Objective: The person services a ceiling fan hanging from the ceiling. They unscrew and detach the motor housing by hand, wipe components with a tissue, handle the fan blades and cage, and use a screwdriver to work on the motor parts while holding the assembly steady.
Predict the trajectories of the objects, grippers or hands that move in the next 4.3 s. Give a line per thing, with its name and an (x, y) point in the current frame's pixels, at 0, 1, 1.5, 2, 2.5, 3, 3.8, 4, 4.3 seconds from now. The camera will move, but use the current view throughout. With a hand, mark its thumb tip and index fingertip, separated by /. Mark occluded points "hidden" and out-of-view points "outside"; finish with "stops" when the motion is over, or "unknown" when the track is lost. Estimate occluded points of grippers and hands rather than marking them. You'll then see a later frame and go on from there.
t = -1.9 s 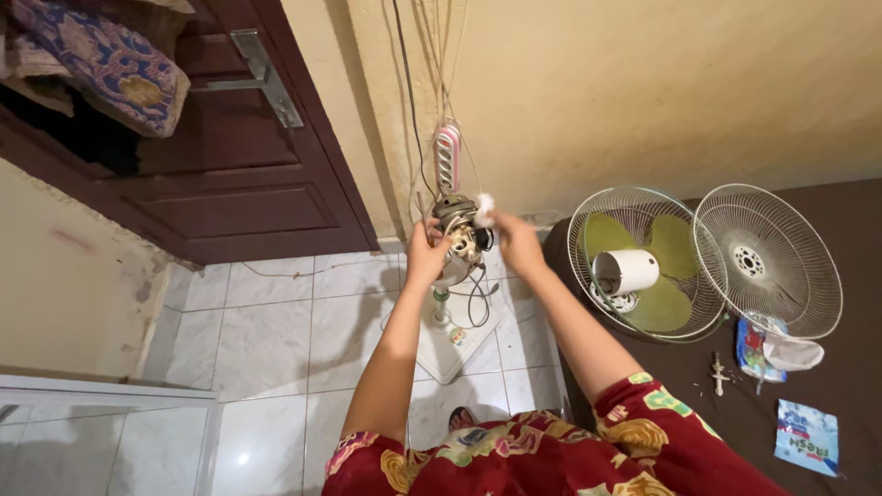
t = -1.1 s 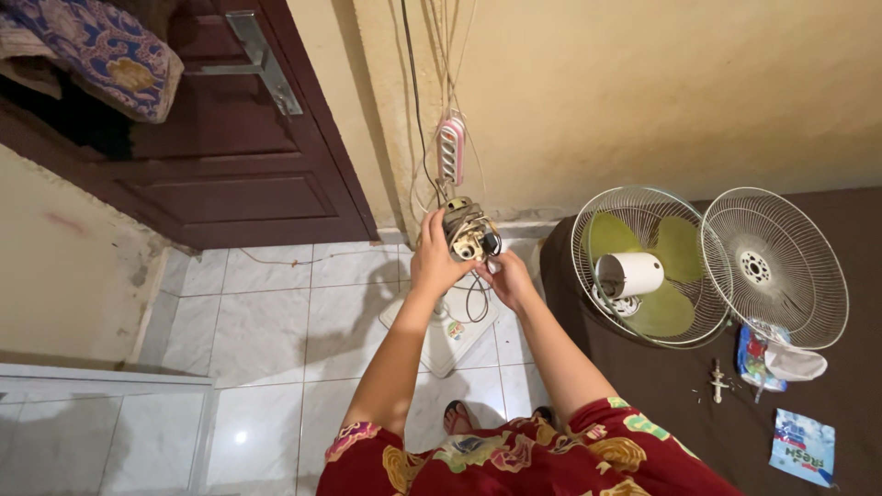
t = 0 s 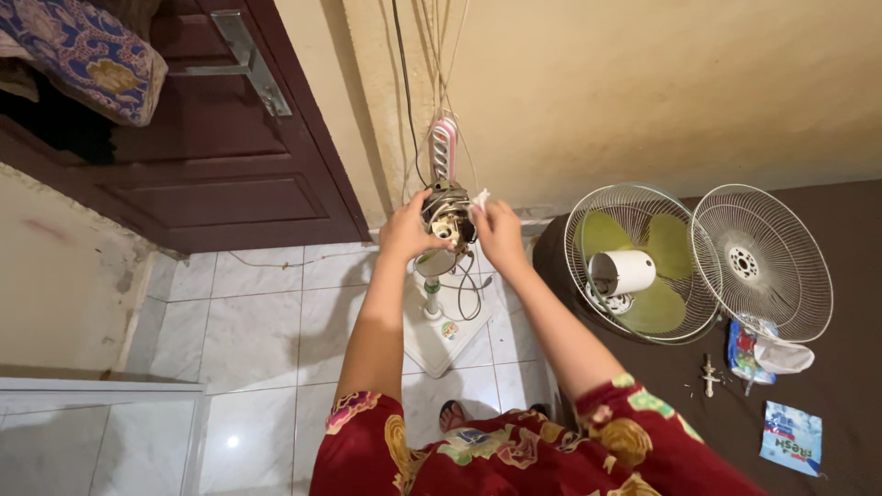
exposed metal fan motor on stand: (449, 215) (457, 225) (457, 233) (456, 238) (457, 233) (457, 233) (458, 237) (467, 241) (464, 245)
white tissue: (480, 200) (469, 196) (486, 192) (479, 206) (459, 204) (430, 222) (420, 203) (448, 203) (444, 225)
thin screwdriver: hidden hidden hidden hidden (390, 236) (401, 208) (502, 174) (489, 187) (481, 207)
left hand: (450, 251)/(428, 191) (460, 259)/(438, 199) (459, 268)/(437, 207) (461, 274)/(439, 211) (408, 234)/(411, 238) (416, 221)/(425, 204) (410, 200)/(407, 191) (439, 213)/(447, 197) (437, 253)/(446, 223)
right hand: (473, 210)/(482, 219) (479, 200)/(471, 190) (488, 190)/(486, 185) (473, 208)/(472, 208) (470, 216)/(467, 205) (428, 236)/(425, 234) (487, 190)/(479, 192) (475, 198)/(473, 194) (469, 218)/(470, 208)

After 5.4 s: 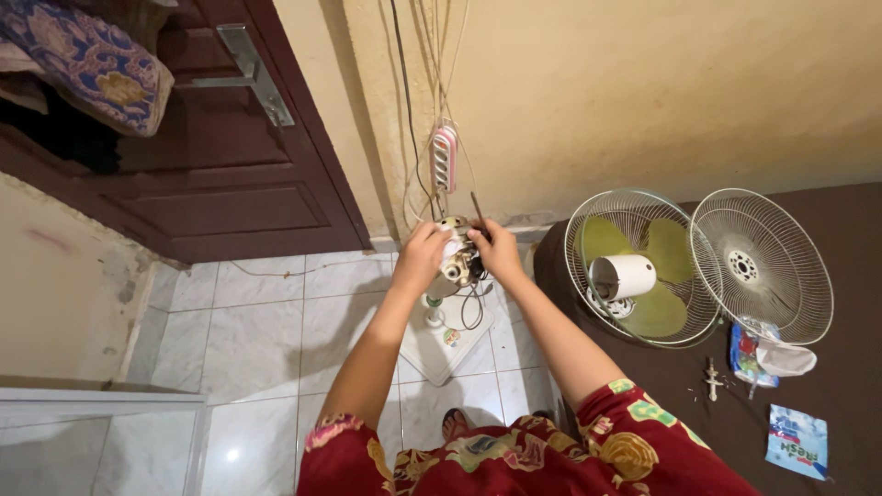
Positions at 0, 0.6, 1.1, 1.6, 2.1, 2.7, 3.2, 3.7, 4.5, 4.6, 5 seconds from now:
exposed metal fan motor on stand: (460, 251) (457, 245) (457, 245) (458, 243) (458, 237) (437, 226) (424, 226) stops
white tissue: (449, 241) (411, 256) (408, 260) hidden hidden hidden hidden hidden hidden hidden hidden
thin screwdriver: (480, 215) (490, 214) (502, 220) (489, 260) (484, 246) (495, 236) (474, 239) (453, 241) (459, 247) (461, 243) (448, 244)
left hand: (444, 243)/(450, 235) (404, 254)/(399, 249) (402, 247)/(395, 246) (466, 286)/(443, 220) (464, 274)/(444, 213) (440, 264)/(421, 205) (423, 263)/(412, 208) stops
right hand: (469, 231)/(473, 222) (484, 226)/(484, 213) (515, 240)/(517, 230) (500, 276)/(498, 265) (500, 268)/(498, 262) (507, 255)/(512, 242) (487, 236)/(492, 229) (457, 233)/(466, 222) (463, 256)/(470, 248) (470, 254)/(477, 249) (454, 241)/(460, 230)

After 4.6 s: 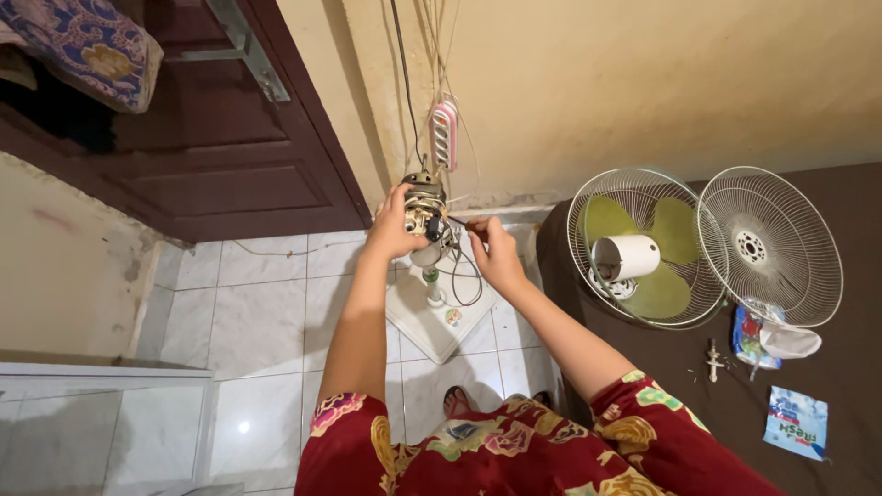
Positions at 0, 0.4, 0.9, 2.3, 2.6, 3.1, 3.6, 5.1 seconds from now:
exposed metal fan motor on stand: (425, 205) (421, 205) (420, 206) (418, 205) (417, 207) (418, 207) (410, 206) (398, 196)
thin screwdriver: (462, 223) (449, 224) (449, 226) (442, 230) (438, 230) (441, 235) (445, 239) (432, 214)
left hand: (427, 242)/(411, 186) (422, 242)/(406, 185) (422, 241)/(408, 184) (423, 239)/(407, 179) (419, 242)/(406, 181) (421, 241)/(406, 181) (410, 237)/(398, 176) (396, 228)/(383, 172)
right hand: (470, 235)/(478, 229) (454, 221)/(460, 210) (456, 225)/(464, 215) (447, 237)/(452, 229) (443, 223)/(450, 216) (441, 217)/(447, 208) (452, 253)/(457, 244) (439, 217)/(442, 212)

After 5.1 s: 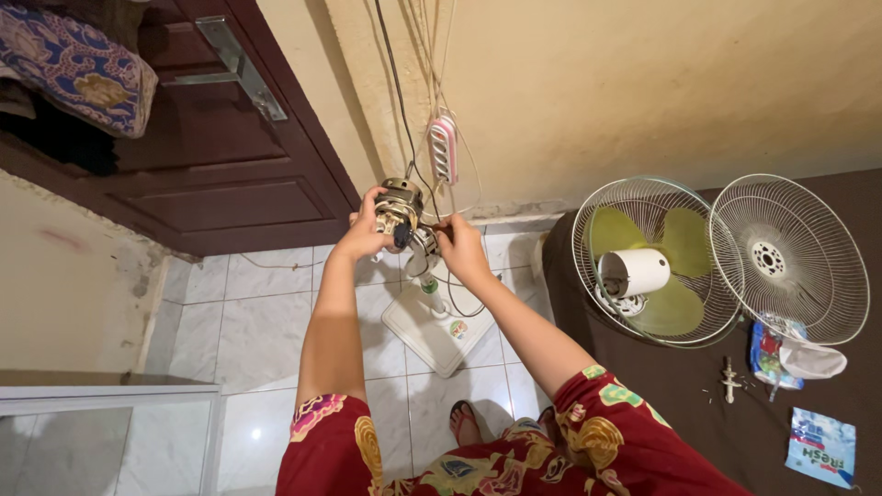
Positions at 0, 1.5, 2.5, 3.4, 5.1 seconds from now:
exposed metal fan motor on stand: (398, 211) (412, 213) (406, 211) (414, 215) (435, 236)
thin screwdriver: (433, 229) (445, 249) (442, 248) (440, 241) hidden
left hand: (397, 243)/(383, 187) (409, 246)/(399, 189) (404, 238)/(394, 183) (414, 243)/(402, 188) (404, 275)/(372, 243)
right hand: (440, 232)/(443, 227) (451, 252)/(457, 245) (450, 256)/(451, 248) (449, 244)/(451, 236) (600, 365)/(607, 367)

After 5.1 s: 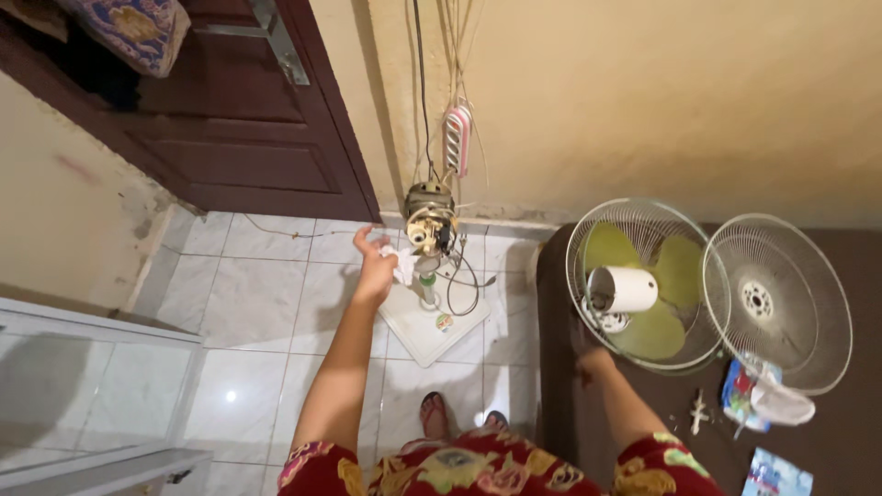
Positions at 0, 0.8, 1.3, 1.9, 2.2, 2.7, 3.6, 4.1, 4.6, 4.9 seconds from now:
exposed metal fan motor on stand: (429, 216) (429, 216) (449, 222) (426, 204) (431, 205) stops
white tissue: (400, 262) (484, 304) (470, 214) (450, 228) hidden hidden hidden hidden (469, 218) (454, 221)
left hand: (399, 257)/(372, 221) (481, 293)/(473, 286) (453, 265)/(463, 205) (423, 250)/(438, 187) (419, 245)/(443, 188) stops
right hand: (576, 379)/(582, 382) (508, 303)/(497, 293) (459, 213)/(458, 200) (456, 228)/(453, 223) (443, 220)/(442, 212) (449, 238)/(448, 235) (454, 237)/(451, 221) (458, 227)/(457, 223) (473, 226)/(472, 222) (459, 237)/(454, 231)

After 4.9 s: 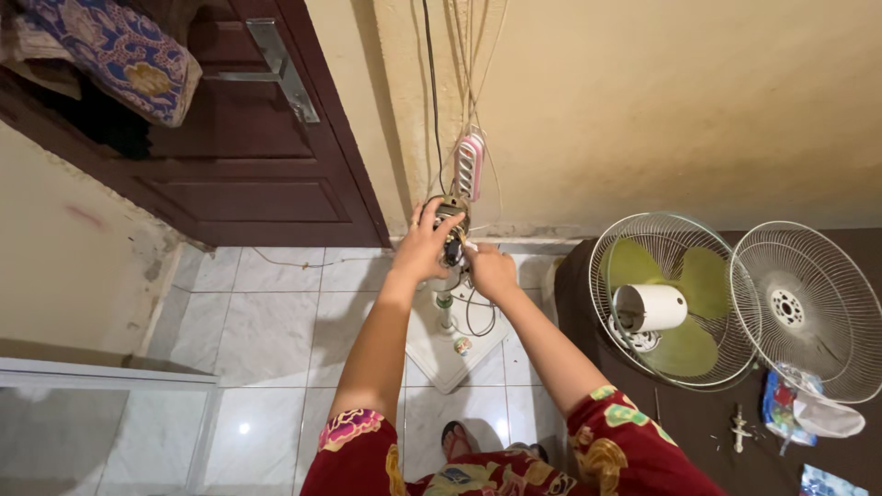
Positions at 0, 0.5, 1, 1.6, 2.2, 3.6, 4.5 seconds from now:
exposed metal fan motor on stand: (451, 231) (449, 233) (453, 233) (455, 230) (458, 231) (489, 232) (487, 213)
white tissue: (469, 245) (467, 242) (477, 253) (476, 253) hidden (504, 202) (498, 167)
left hand: (442, 275)/(462, 216) (440, 279)/(460, 217) (444, 277)/(463, 217) (448, 276)/(466, 214) (452, 275)/(469, 215) (465, 225)/(459, 205) (468, 241)/(469, 231)
right hand: (475, 261)/(470, 255) (473, 247)/(466, 241) (479, 252)/(477, 250) (468, 247)/(466, 239) (469, 256)/(466, 244) (507, 255)/(507, 209) (512, 196)/(506, 172)

